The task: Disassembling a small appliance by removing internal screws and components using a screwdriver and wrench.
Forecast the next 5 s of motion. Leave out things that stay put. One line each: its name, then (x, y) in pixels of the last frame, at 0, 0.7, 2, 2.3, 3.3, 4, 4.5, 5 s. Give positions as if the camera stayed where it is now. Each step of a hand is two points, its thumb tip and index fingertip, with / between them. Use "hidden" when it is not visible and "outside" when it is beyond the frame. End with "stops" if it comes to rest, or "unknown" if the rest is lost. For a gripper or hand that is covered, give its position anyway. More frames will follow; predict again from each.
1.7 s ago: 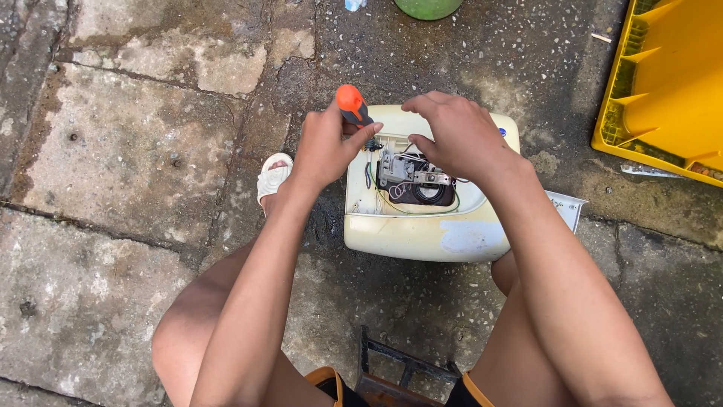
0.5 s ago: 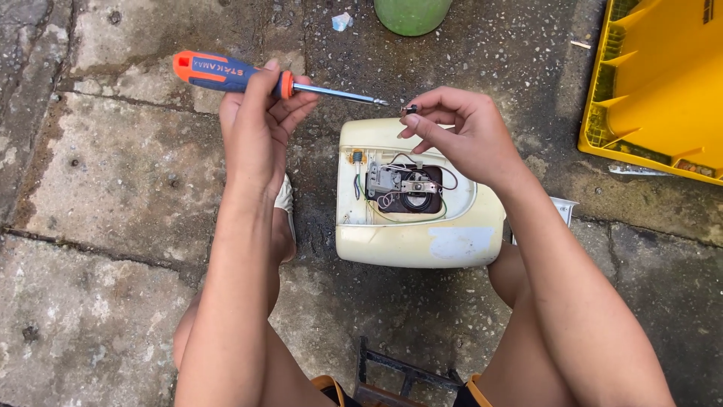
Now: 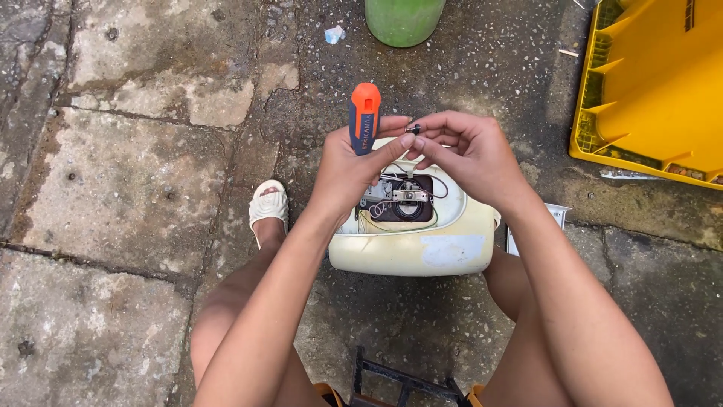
orange and blue screwdriver: (363, 127) (362, 117) (349, 114) (355, 126) (355, 127) (369, 128) (377, 124) (379, 126)
small black component: (415, 129) (407, 119) (395, 118) (400, 114) (412, 116) (430, 124) (441, 123) (443, 126)
left hand: (411, 142)/(404, 123) (401, 121)/(397, 113) (384, 106)/(389, 115) (391, 115)/(392, 117) (405, 119)/(403, 104) (429, 129)/(419, 112) (433, 129)/(424, 109) (440, 133)/(427, 108)
right hand: (414, 145)/(409, 130) (408, 133)/(408, 115) (400, 130)/(396, 114) (406, 125)/(404, 116) (417, 127)/(415, 122) (436, 135)/(432, 132) (446, 136)/(442, 130) (449, 139)/(446, 133)

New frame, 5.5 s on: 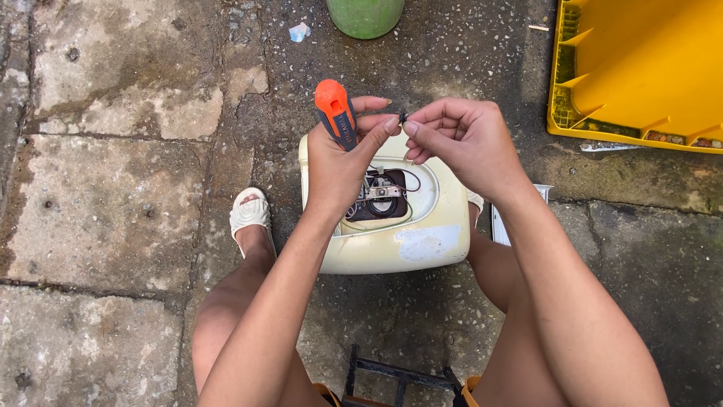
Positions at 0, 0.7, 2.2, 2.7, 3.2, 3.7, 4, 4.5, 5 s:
orange and blue screwdriver: (339, 122) (337, 132) (228, 145) (334, 138) (387, 146) (617, 166) (565, 283) (521, 237) (518, 237)
small black component: (402, 118) (504, 113) hidden hidden hidden hidden hidden hidden hidden
left hand: (388, 122)/(378, 101) (375, 133)/(374, 111) (255, 144)/(252, 143) (359, 153)/(347, 131) (404, 173)/(397, 154) (435, 197)/(445, 185) (403, 205)/(409, 191) (350, 220)/(352, 207) (376, 206)/(379, 195)
right hand: (411, 130)/(408, 125) (501, 122)/(501, 118) (389, 186)/(385, 176) (379, 117)/(373, 124) (394, 152)/(390, 124) (721, 174)/(703, 175) (555, 314)/(553, 308) (503, 256)/(509, 256) (538, 311)/(531, 295)

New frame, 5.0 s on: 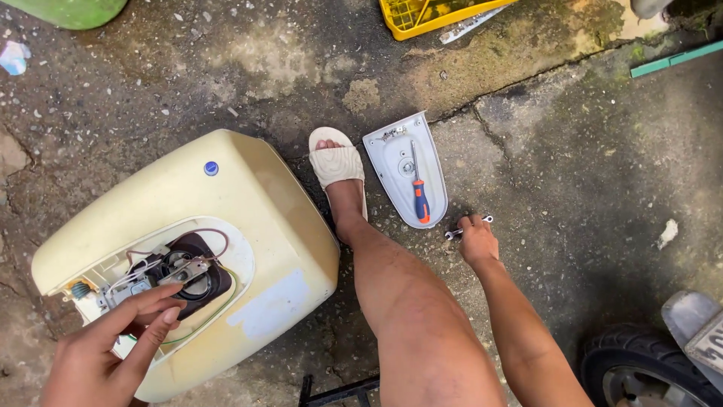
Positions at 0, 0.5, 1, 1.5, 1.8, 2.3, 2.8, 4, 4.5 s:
orange and blue screwdriver: (418, 187) (418, 187) (418, 187) (418, 187) (418, 187) (420, 182) (466, 174) (222, 365) (219, 362)
small metal wrench: (469, 227) (467, 223) (462, 215) outside outside (44, 331) (35, 354) (128, 326) (131, 322)
left hand: (171, 317)/(178, 289) (133, 310)/(140, 278) (34, 398)/(36, 367) (172, 349)/(168, 310) (110, 346)/(139, 319) (73, 325)/(83, 315) (120, 300)/(127, 309) (177, 273)/(178, 285) (181, 272)/(182, 282)
right hand: (472, 240)/(461, 225) (446, 232)/(455, 227) (462, 207)/(452, 220) (156, 346)/(182, 337) (373, 148)/(371, 147) (415, 204)/(433, 193) (447, 199)/(462, 187) outside/(240, 359) (238, 403)/(235, 357)

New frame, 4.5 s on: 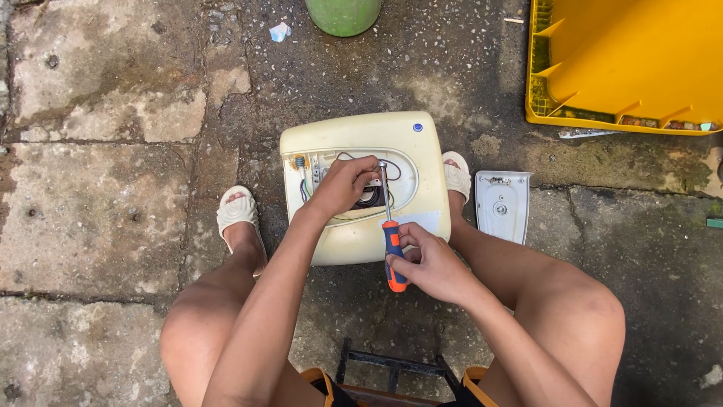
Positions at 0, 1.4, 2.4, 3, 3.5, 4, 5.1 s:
orange and blue screwdriver: (391, 230) (406, 188) (377, 219) (397, 209) (403, 210) (416, 209) (427, 173)
small metal wrench: (378, 170) (371, 165) (374, 187) (394, 181) (395, 176) (394, 179) (390, 168)
cream-colored water heater: (365, 189) (358, 187) (360, 212) (377, 197) stops
left hand: (376, 175)/(373, 181) (372, 172)/(374, 176) (368, 197)/(372, 202) (384, 185)/(390, 193) (386, 181)/(389, 189) (388, 184)/(390, 189) (385, 177)/(390, 178)
right hand: (393, 260)/(391, 238) (419, 205)/(422, 201) (356, 243)/(373, 241) (379, 229)/(395, 231) (395, 225)/(396, 234) (413, 226)/(424, 232) (439, 187)/(447, 181)

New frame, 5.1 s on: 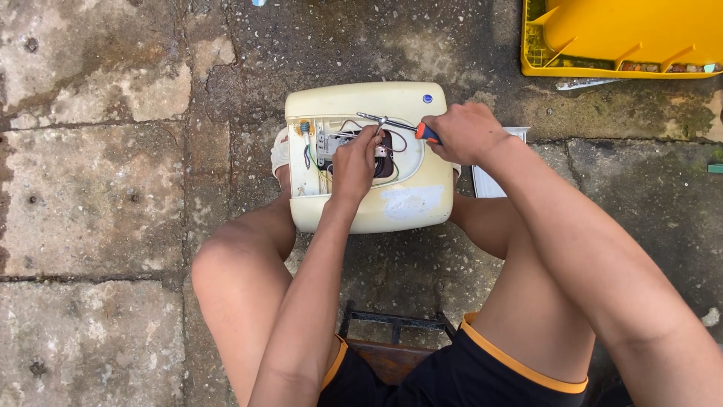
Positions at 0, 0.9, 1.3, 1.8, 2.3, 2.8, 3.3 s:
orange and blue screwdriver: (418, 130) (394, 170) (390, 173) (385, 176) (393, 173) (414, 155) (419, 133)
left hand: (375, 136)/(380, 137) (376, 143)/(379, 149) (378, 142)/(378, 151) (378, 144)/(373, 152) (379, 144)/(374, 151) (379, 140)/(380, 142) (377, 135)/(375, 139)
right hand: (431, 143)/(439, 137) (385, 188)/(384, 194) (380, 191)/(380, 196) (374, 193)/(373, 199) (379, 189)/(388, 199) (415, 178)/(424, 173) (429, 154)/(441, 142)

